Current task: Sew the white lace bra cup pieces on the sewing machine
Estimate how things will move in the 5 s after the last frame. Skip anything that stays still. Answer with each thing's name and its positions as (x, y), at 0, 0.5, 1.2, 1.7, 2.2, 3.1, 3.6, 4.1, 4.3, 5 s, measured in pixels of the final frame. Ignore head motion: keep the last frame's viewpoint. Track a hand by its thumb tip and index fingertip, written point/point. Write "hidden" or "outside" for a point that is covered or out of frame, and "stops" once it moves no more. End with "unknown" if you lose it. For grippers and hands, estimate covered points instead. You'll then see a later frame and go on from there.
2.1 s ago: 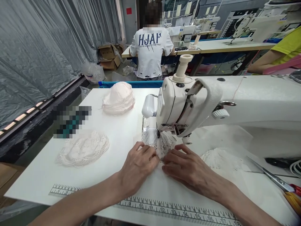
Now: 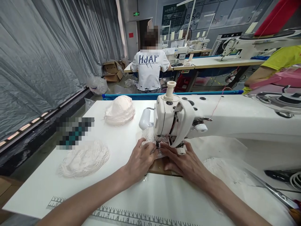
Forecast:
white lace bra cup piece with mesh lining: (151, 138) (152, 141) (142, 138) (144, 154) (140, 194) outside outside outside outside outside
left hand: (154, 152)/(159, 152) (153, 157)/(158, 160) (152, 157)/(158, 152) (151, 174)/(158, 169) (144, 163)/(141, 153) outside outside outside outside outside
right hand: (165, 163)/(160, 150) (167, 169)/(162, 158) (163, 169)/(167, 162) (167, 166)/(173, 161) (162, 168)/(161, 162) outside unknown

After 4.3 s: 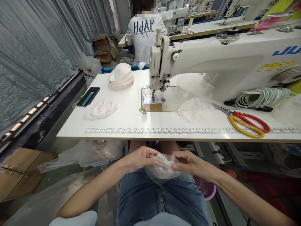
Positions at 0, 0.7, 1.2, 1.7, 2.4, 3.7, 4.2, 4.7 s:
white lace bra cup piece with mesh lining: (163, 168) (165, 167) (170, 171) (167, 167) (167, 166) (179, 178) (177, 158) (164, 148)
left hand: (165, 165)/(168, 160) (166, 161)/(163, 161) (166, 163)/(166, 164) (166, 162)/(164, 163) (165, 168)/(166, 161) (176, 172)/(166, 170) (189, 143)/(177, 142) (174, 133)/(170, 133)
right hand: (173, 166)/(176, 170) (177, 175)/(177, 172) (186, 182)/(179, 177) (171, 165)/(174, 168) (174, 164)/(177, 166) (213, 217)/(190, 191) (185, 141)/(182, 126) (174, 131)/(171, 122)

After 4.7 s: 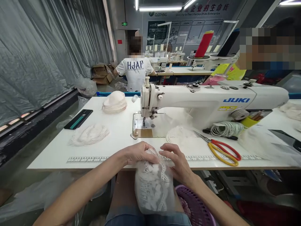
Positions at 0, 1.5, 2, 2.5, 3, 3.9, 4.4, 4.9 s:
white lace bra cup piece with mesh lining: (154, 182) (140, 134) (138, 130) (140, 127) (138, 122) (138, 120) (137, 144) (137, 157)
left hand: (163, 164)/(159, 164) (139, 126)/(143, 127) (137, 124)/(143, 125) (139, 124)/(145, 124) (142, 129)/(144, 132) (141, 129)/(146, 127) (151, 153)/(153, 152) (140, 139)/(138, 139)
right hand: (163, 160)/(160, 152) (149, 129)/(145, 133) (152, 129)/(145, 127) (151, 128)/(146, 127) (150, 128)/(146, 129) (153, 127)/(149, 130) (145, 134)/(146, 129) (144, 140)/(145, 137)

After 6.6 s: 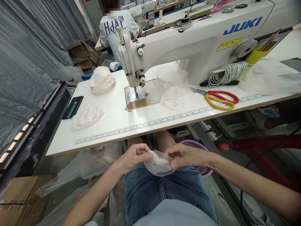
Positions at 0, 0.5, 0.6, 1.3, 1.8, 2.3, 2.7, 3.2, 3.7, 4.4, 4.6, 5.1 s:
white lace bra cup piece with mesh lining: (159, 163) (157, 160) (159, 160) (155, 156) (153, 156) (156, 156) (154, 152) (150, 147) (130, 116) (133, 108) (132, 106) (133, 105)
left hand: (153, 156)/(150, 156) (161, 156)/(160, 152) (160, 161)/(159, 153) (157, 155)/(156, 154) (155, 150)/(155, 151) (153, 147)/(152, 149) (157, 145)/(157, 149) (150, 141)/(150, 144) (133, 101)/(133, 104) (138, 99)/(137, 99) (134, 95)/(134, 95) (137, 102)/(135, 102)
right hand: (172, 169)/(168, 168) (160, 158)/(168, 161) (161, 158)/(167, 160) (157, 153)/(162, 158) (160, 148)/(164, 157) (167, 160)/(171, 162) (155, 146)/(160, 150) (149, 140)/(157, 145) (146, 103)/(146, 106) (142, 100)/(138, 103) stops

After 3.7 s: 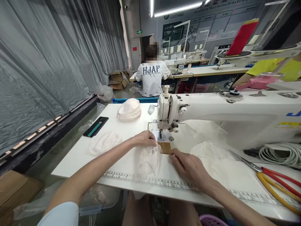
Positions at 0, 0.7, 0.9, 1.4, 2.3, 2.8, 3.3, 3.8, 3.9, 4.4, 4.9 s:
white lace bra cup piece with mesh lining: (148, 161) (153, 151) (153, 147) (155, 147) (154, 140) (155, 134) (154, 133) (155, 132) (158, 136) (154, 157) (137, 174)
left hand: (156, 145)/(155, 146) (160, 141)/(159, 140) (157, 135)/(157, 135) (159, 145)/(157, 144) (156, 135)/(160, 136) (156, 143)/(155, 148) (157, 143)/(156, 147) (157, 137)/(160, 139) (156, 138)/(160, 138) (146, 154)/(149, 150) (138, 193)/(144, 188)
right hand: (172, 154)/(170, 156) (168, 148)/(161, 148) (168, 147)/(160, 147) (169, 146)/(161, 146) (168, 146)/(162, 144) (169, 145)/(163, 147) (168, 145)/(163, 147) (167, 148)/(166, 146) (165, 149)/(166, 146) (167, 152)/(163, 149) (151, 193)/(145, 191)

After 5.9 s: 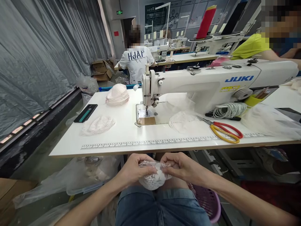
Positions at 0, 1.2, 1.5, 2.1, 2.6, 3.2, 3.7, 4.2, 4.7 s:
white lace bra cup piece with mesh lining: (154, 175) (135, 128) (137, 128) (152, 143) (141, 160) (133, 125) (136, 120) stops
left hand: (158, 170)/(156, 166) (143, 116)/(141, 118) (144, 116)/(141, 117) (162, 142)/(156, 141) (151, 149)/(144, 148) (142, 116)/(138, 114) (141, 109)/(140, 109) (148, 118)/(147, 119) (148, 118)/(148, 117)
right hand: (160, 169)/(162, 170) (150, 122)/(154, 126) (151, 126)/(156, 130) (186, 164)/(178, 136) (160, 159)/(164, 161) (153, 118)/(152, 120) (153, 118)/(147, 120) (156, 117)/(149, 118) (155, 120)/(151, 123)

